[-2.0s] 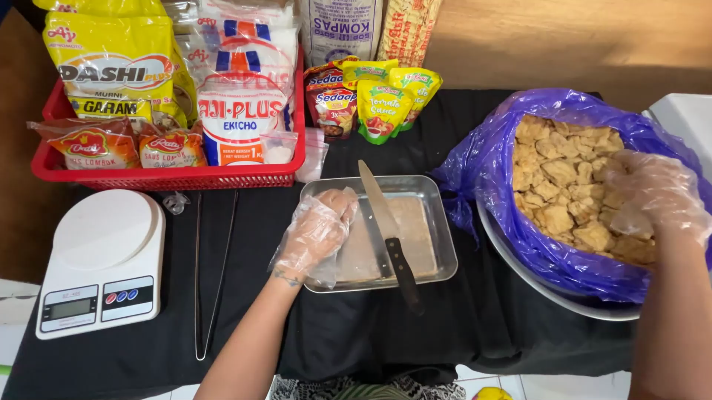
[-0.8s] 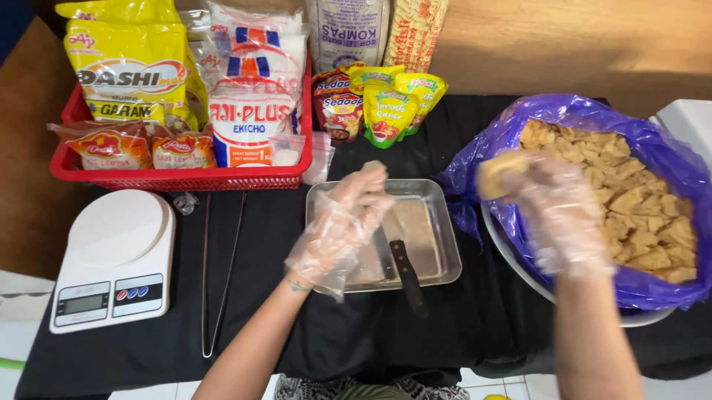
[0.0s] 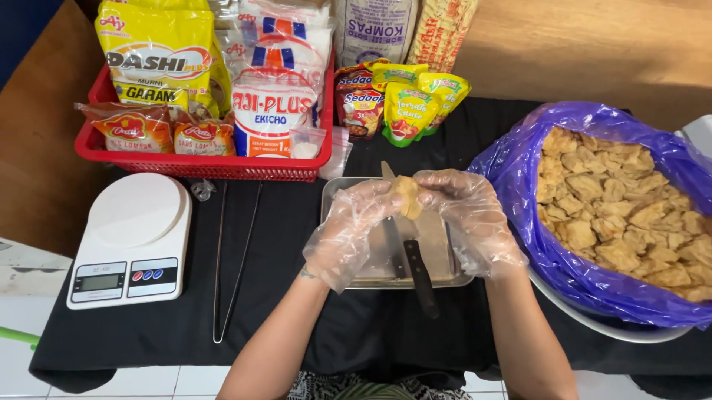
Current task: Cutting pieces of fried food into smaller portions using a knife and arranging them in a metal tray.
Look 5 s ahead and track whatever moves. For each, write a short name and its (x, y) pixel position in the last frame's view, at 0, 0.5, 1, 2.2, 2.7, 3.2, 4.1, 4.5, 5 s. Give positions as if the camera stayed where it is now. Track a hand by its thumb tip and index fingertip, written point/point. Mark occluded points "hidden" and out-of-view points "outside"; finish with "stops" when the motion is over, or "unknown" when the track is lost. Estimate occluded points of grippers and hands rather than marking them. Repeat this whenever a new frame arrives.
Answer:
black-handled kitchen knife: (407, 231) (407, 231) (408, 226) (408, 236) (413, 205) (394, 231) (397, 238) (391, 237) (399, 239)
golden fried tofu piece: (407, 197) (394, 191) (372, 177) (370, 178) (402, 196) (382, 190) (386, 185) (376, 186) (388, 183)
left hand: (401, 202)/(395, 180) (403, 195)/(391, 164) (376, 175)/(366, 165) (367, 174)/(373, 157) (400, 198)/(405, 179) (378, 183)/(384, 171) (375, 180)/(395, 170) (373, 178)/(376, 159) (369, 172)/(380, 161)
right hand: (408, 194)/(410, 182) (415, 202)/(418, 193) (398, 254)/(407, 224) (409, 278)/(421, 236) (412, 245)/(433, 203) (397, 268)/(408, 228) (398, 277)/(409, 232) (397, 270)/(403, 231) (402, 267)/(411, 228)

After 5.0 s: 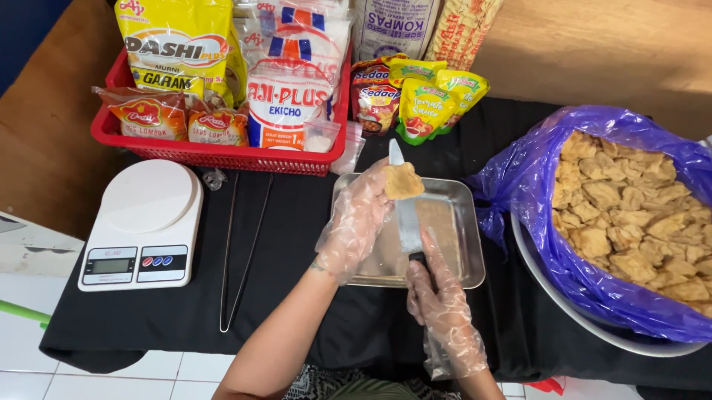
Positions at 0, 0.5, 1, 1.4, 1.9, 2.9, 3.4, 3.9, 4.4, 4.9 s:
black-handled kitchen knife: (411, 238) (417, 236) (418, 238) (420, 237) (422, 239) (448, 160) (379, 167) (398, 159) (444, 214) (613, 149)
golden fried tofu piece: (403, 181) (405, 182) (405, 181) (406, 182) (406, 183) (402, 193) (357, 202) stops
left hand: (384, 169)/(395, 158) (394, 183)/(396, 162) (383, 179)/(399, 163) (382, 178)/(400, 159) (384, 176)/(396, 161) (369, 163)/(354, 148) (291, 153)/(315, 160) (291, 153)/(314, 166) (343, 162)/(345, 181) (345, 159)/(349, 171)
right hand: (412, 266)/(423, 228) (421, 266)/(427, 225) (425, 266)/(431, 223) (427, 268)/(432, 225) (427, 266)/(432, 223) (414, 183)/(422, 172) (369, 195)/(379, 170) (376, 178)/(386, 163) (410, 228)/(417, 229) (579, 172)/(588, 151)

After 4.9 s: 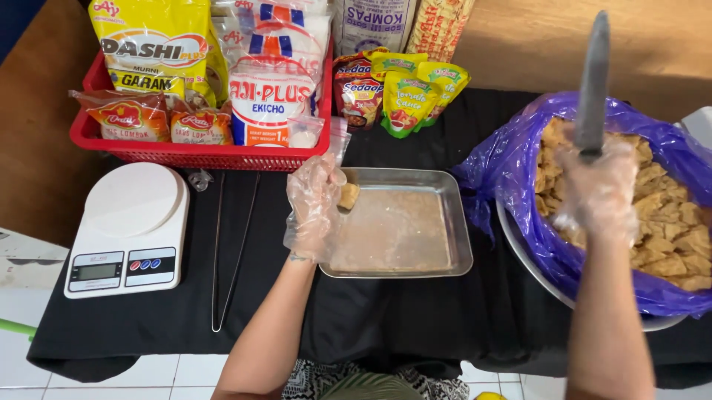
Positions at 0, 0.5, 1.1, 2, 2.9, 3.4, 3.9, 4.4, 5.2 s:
black-handled kitchen knife: (590, 133) (565, 116) (598, 116) (462, 178) (427, 210) (398, 225) (400, 221) (392, 205) (385, 231)
golden fried tofu piece: hidden hidden (564, 131) (403, 189) (348, 169) (357, 159) (370, 172) (380, 184) (375, 178)
left hand: (329, 154)/(334, 167) (332, 155)/(331, 174) (334, 154)/(331, 175) (397, 188)/(395, 170) (350, 164)/(373, 155) (352, 163)/(350, 136) (374, 174)/(370, 145) (388, 178)/(377, 150) (352, 168)/(378, 146)
right hand: (558, 157)/(566, 137) (549, 137)/(559, 121) (559, 148)/(579, 136) (418, 193)/(423, 183) (427, 215)/(436, 189) (397, 249)/(405, 204) (398, 243)/(415, 199) (390, 221)/(404, 178) (388, 252)/(396, 206)

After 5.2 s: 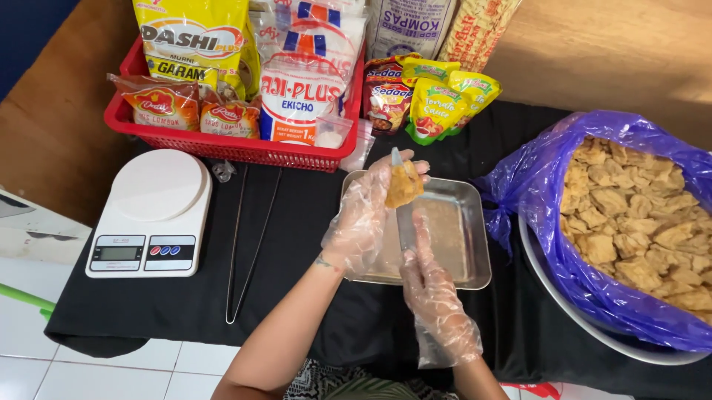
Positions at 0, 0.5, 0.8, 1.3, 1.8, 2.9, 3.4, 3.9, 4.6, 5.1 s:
black-handled kitchen knife: (407, 238) (411, 220) (409, 221) (418, 221) (431, 213) (474, 205) (480, 207) (481, 207) (472, 208) (458, 209)
golden fried tofu piece: (404, 184) (412, 190) (401, 190) (416, 202) (435, 194) (430, 189) (434, 190) (434, 191) (438, 196) (421, 194)
left hand: (383, 172)/(409, 152) (395, 172)/(418, 159) (403, 192)/(411, 159) (406, 192)/(420, 162) (426, 199)/(421, 178) (418, 185)/(413, 174) (406, 177)/(411, 164) (405, 175)/(410, 161) (431, 210)/(429, 172) (425, 191)/(419, 177)
right hand: (408, 259)/(420, 214) (405, 247)/(414, 223) (400, 245)/(412, 212) (411, 237)/(435, 210) (417, 220)/(439, 195) (454, 207)/(454, 216) (460, 204)/(463, 217) (461, 204)/(462, 223) (452, 205)/(454, 217) (440, 205)/(436, 215)

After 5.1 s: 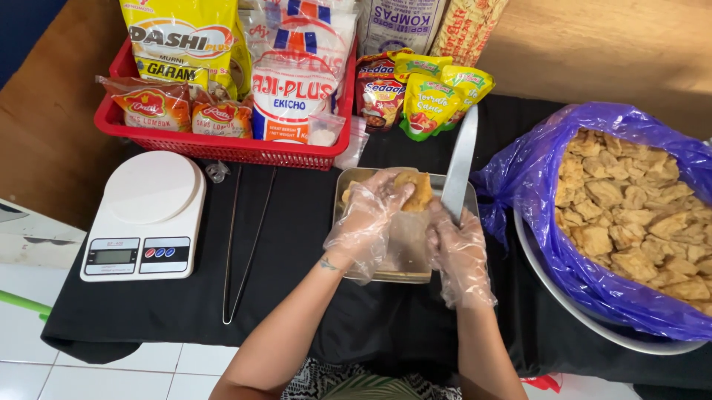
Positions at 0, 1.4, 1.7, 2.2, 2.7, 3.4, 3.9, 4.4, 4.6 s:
black-handled kitchen knife: (452, 204) (388, 196) (391, 201) (417, 196) (514, 203) (671, 142) (658, 133) (637, 133) (636, 133)
golden fried tofu piece: (413, 190) (359, 220) stops
left hand: (418, 187)/(412, 173) (296, 144)/(301, 142) (297, 144)/(304, 143) (300, 143)/(310, 142) (302, 152)/(315, 165) (309, 148)/(324, 166) (308, 147)/(325, 161) stops
right hand: (434, 200)/(430, 211) (376, 212)/(375, 226) (375, 213)/(382, 203) (394, 207)/(400, 191) (482, 202)/(477, 182) (646, 136)/(653, 150) (636, 151)/(663, 117) (589, 163)/(650, 150) (590, 157)/(647, 135)

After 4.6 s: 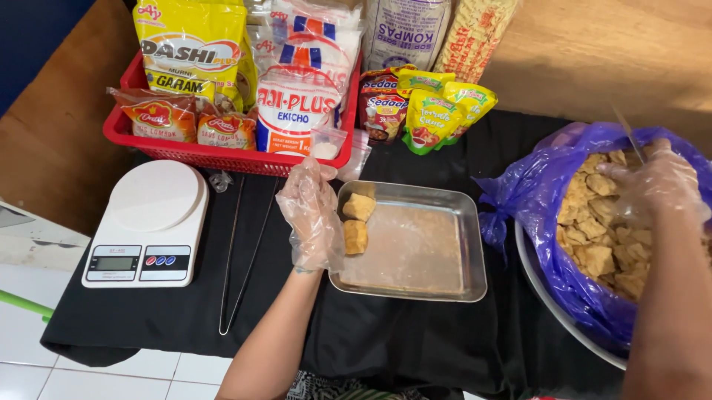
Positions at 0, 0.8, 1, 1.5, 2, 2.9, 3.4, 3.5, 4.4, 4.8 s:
black-handled kitchen knife: (641, 156) (668, 155) (671, 164) (658, 167) (594, 161) (660, 216) (603, 225) (611, 219) (478, 187) (487, 181)
golden fried tofu piece: hidden hidden hidden hidden hidden hidden hidden hidden (427, 187) (384, 185)
left hand: (310, 163)/(327, 174) (314, 165)/(333, 181) (314, 165)/(334, 181) (316, 164)/(336, 182) (315, 164)/(330, 183) (323, 165)/(337, 184) (322, 165)/(335, 186) (322, 165)/(335, 186) (391, 204)/(412, 184) (393, 188)/(370, 167)
right hand: (593, 178)/(652, 158) (629, 172)/(652, 168) (634, 181)/(648, 169) (625, 182)/(618, 178) (566, 174)/(583, 173) (602, 227)/(630, 219) (570, 248)/(592, 235) (582, 239)/(612, 244) (417, 186)/(435, 176) (468, 159)/(456, 140)

